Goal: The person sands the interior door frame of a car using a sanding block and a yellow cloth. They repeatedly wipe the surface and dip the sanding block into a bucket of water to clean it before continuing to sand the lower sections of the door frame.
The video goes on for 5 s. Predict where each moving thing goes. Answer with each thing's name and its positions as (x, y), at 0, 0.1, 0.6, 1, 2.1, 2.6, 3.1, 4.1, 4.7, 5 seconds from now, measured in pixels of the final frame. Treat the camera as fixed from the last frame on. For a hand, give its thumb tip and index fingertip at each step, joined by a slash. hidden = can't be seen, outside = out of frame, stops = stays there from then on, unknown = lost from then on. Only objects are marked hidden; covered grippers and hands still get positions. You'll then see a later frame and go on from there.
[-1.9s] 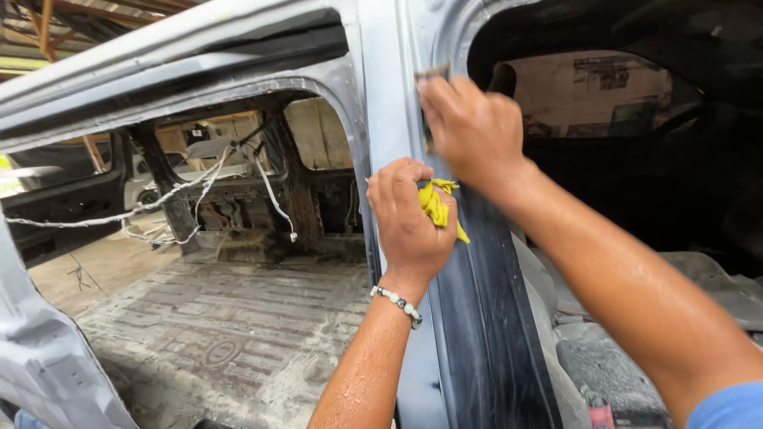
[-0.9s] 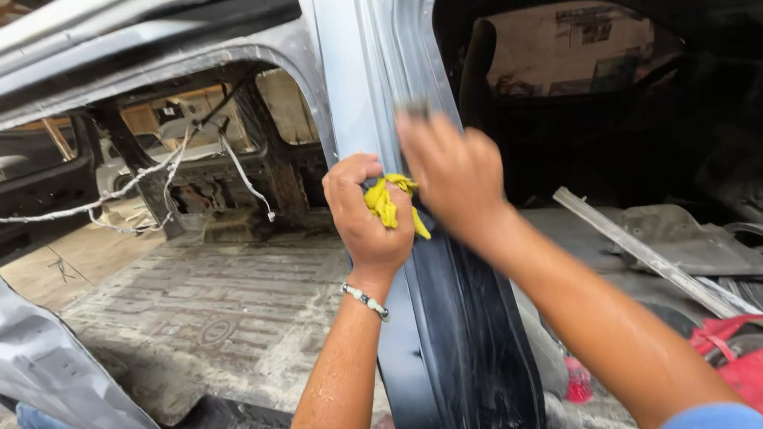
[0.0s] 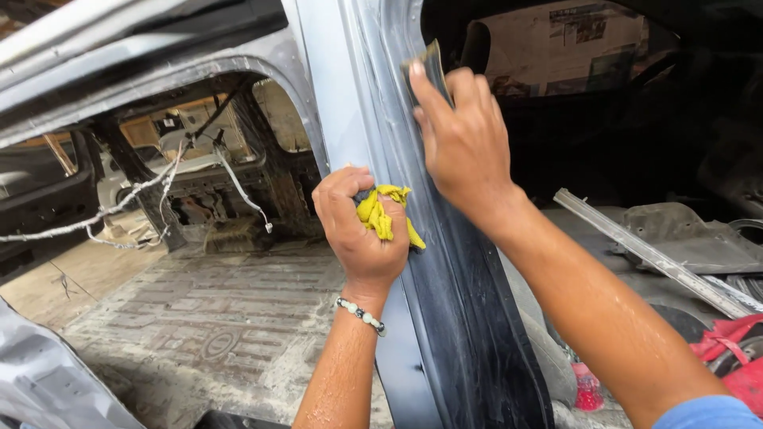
dark sanding block: (429, 74) (423, 71) (425, 47) (410, 80) outside outside (395, 9) (414, 57) (441, 197) (417, 91)
yellow and grey cloth bunch: (383, 212) (381, 210) (402, 215) (400, 211) (399, 211) (398, 213) (397, 211) (410, 221) stops
left hand: (386, 197)/(369, 182) (386, 195)/(368, 180) (407, 200)/(393, 179) (405, 196)/(390, 177) (402, 199)/(389, 179) (402, 201)/(389, 178) (400, 197)/(387, 179) (414, 206)/(403, 186) stops
right hand: (417, 109)/(414, 62) (414, 109)/(409, 64) (428, 88)/(415, 39) (397, 94)/(412, 59) outside outside/(405, 6) (388, 22)/(408, 2) (420, 93)/(431, 78) (441, 209)/(446, 178) (416, 117)/(425, 93)

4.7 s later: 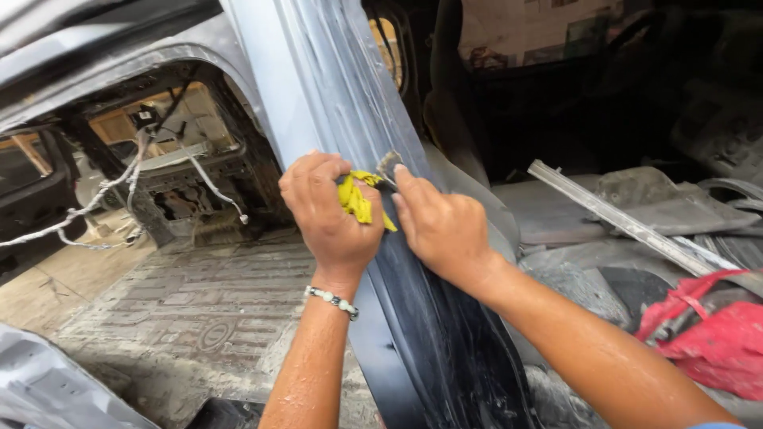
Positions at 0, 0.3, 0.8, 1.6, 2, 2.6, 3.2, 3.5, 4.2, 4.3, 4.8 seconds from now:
dark sanding block: (391, 173) (354, 62) (364, 140) outside outside outside outside outside outside outside outside
yellow and grey cloth bunch: (358, 197) (359, 199) (347, 195) (339, 191) (333, 177) (332, 178) (330, 184) (330, 184) (334, 180) (335, 178) (331, 139)
left hand: (359, 182)/(344, 164) (362, 186)/(347, 166) (352, 179)/(333, 165) (340, 177)/(322, 166) (331, 166)/(313, 154) (332, 167)/(313, 153) (329, 172)/(308, 160) (329, 172)/(310, 163) (334, 167)/(317, 156) (335, 164)/(317, 151) (329, 124)/(311, 105)
right hand: (392, 185)/(394, 152) (357, 90)/(363, 64) (377, 168)/(374, 121) outside outside outside outside outside outside outside outside

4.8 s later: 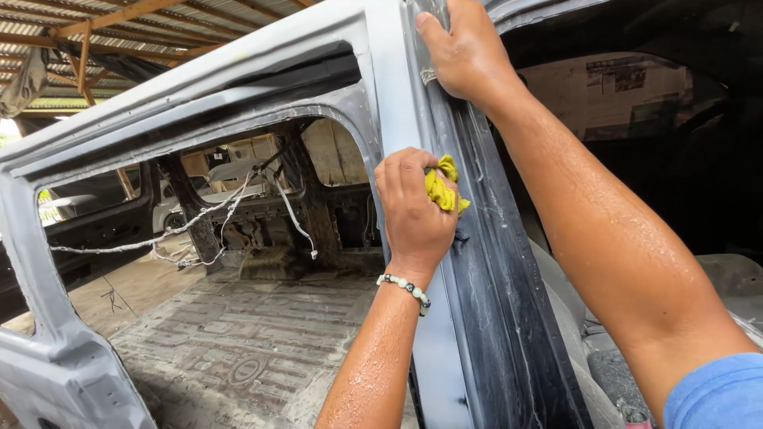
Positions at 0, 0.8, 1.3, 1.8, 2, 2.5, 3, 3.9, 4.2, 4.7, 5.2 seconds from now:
dark sanding block: (429, 42) (418, 58) (417, 56) (423, 55) (429, 120) (438, 157) (442, 176) (465, 332) (464, 322) (483, 412) outside
yellow and grey cloth bunch: (444, 188) (439, 186) (435, 187) (420, 196) (406, 199) (417, 253) (422, 300) (429, 324) (429, 325) (440, 334) (458, 364)
left hand: (442, 176)/(434, 158) (439, 177)/(426, 158) (436, 177)/(423, 158) (420, 185)/(404, 173) (407, 186)/(391, 173) (414, 242)/(403, 227) (419, 286)/(410, 272) (426, 310)/(417, 301) (424, 312)/(416, 304) (440, 325)/(432, 312) (458, 354)/(448, 340)
right hand: (426, 19)/(426, 13) (405, 14)/(416, 26) (410, 44)/(420, 40) (414, 49)/(425, 50) (423, 131)/(441, 110) (427, 167)/(447, 160) (433, 194)/(456, 181) (462, 344)/(473, 324) (459, 332)/(475, 318) (479, 423)/(490, 405) outside

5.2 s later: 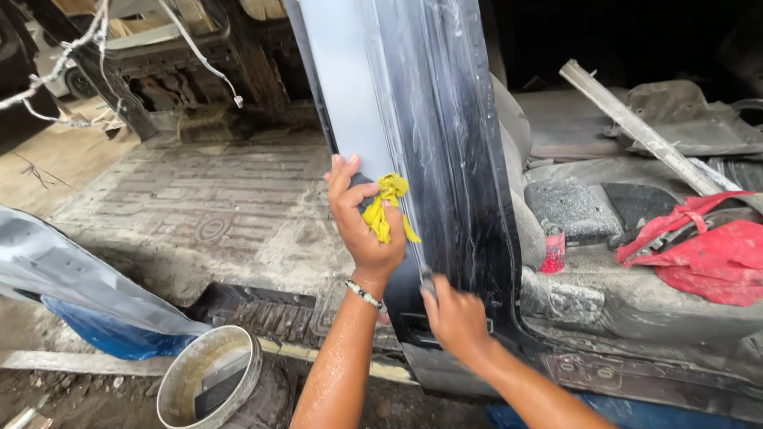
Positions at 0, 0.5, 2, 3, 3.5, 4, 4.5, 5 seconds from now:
dark sanding block: (427, 280) (422, 241) (396, 175) (416, 187) (469, 303) (470, 227) (471, 66) (474, 75)
yellow and grey cloth bunch: (385, 210) (390, 216) (351, 100) outside (474, 297) (451, 215) (418, 99) (419, 114)
left hand: (386, 201)/(373, 187) (389, 209)/(379, 195) (347, 76)/(327, 51) outside (477, 287)/(482, 272) (499, 196)/(474, 149) outside outside
right hand: (423, 293)/(431, 284) (418, 254)/(427, 243) (397, 195)/(410, 169) (414, 194)/(428, 172) (465, 299)/(460, 281) unknown

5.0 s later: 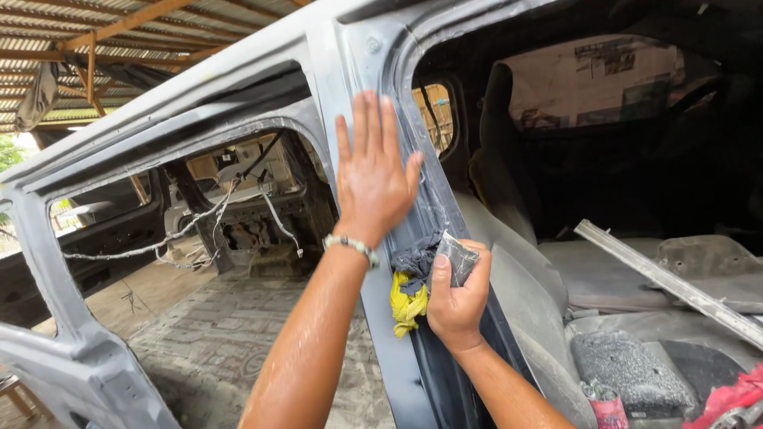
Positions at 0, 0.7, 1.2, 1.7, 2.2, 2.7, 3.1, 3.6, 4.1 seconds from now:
dark sanding block: (455, 259) (471, 299) (518, 341) (505, 341) (489, 316) (431, 252) (416, 266) (386, 178) (377, 146)
yellow and grey cloth bunch: (412, 286) (435, 339) (485, 403) (396, 113) (447, 279) (385, 287) (378, 280) (377, 298) (383, 288)
left hand: (420, 151)/(378, 99) (441, 239)/(427, 188) (491, 406)/(477, 349) (412, 131)/(407, 86) (438, 299)/(450, 274) (389, 295)/(391, 268) (397, 292)/(381, 265) (389, 283)/(381, 252) (388, 252)/(377, 212)
right hand: (439, 259)/(450, 250) (455, 296)/(466, 287) (508, 332)/(508, 328) (505, 329)/(502, 317) (476, 317)/(497, 282) (435, 260)/(435, 233) (417, 264)/(409, 245) (392, 213)/(381, 193) (378, 169)/(370, 148)

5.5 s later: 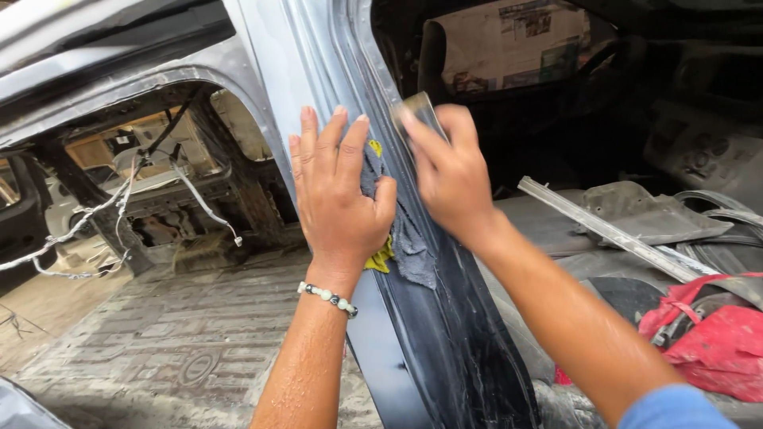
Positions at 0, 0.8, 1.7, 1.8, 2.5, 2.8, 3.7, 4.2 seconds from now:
dark sanding block: (420, 124) (460, 201) (454, 234) (427, 158) (443, 219) (445, 239) (438, 245) (355, 43)
yellow and grey cloth bunch: (391, 220) (404, 231) (429, 291) (429, 289) (433, 294) (430, 301) (418, 302) (420, 301)
left hand: (373, 177)/(360, 118) (389, 197)/(378, 138) (422, 273)/(420, 245) (424, 275)/(421, 246) (425, 278)/(423, 248) (424, 279)/(422, 249) (407, 282)/(397, 255) (413, 287)/(405, 258)
right hand: (416, 141)/(408, 111) (454, 220)/(447, 194) (451, 245)/(438, 229) (425, 180)/(414, 159) (437, 237)/(435, 221) (444, 245)/(433, 227) (429, 276)/(435, 234) (361, 90)/(365, 44)

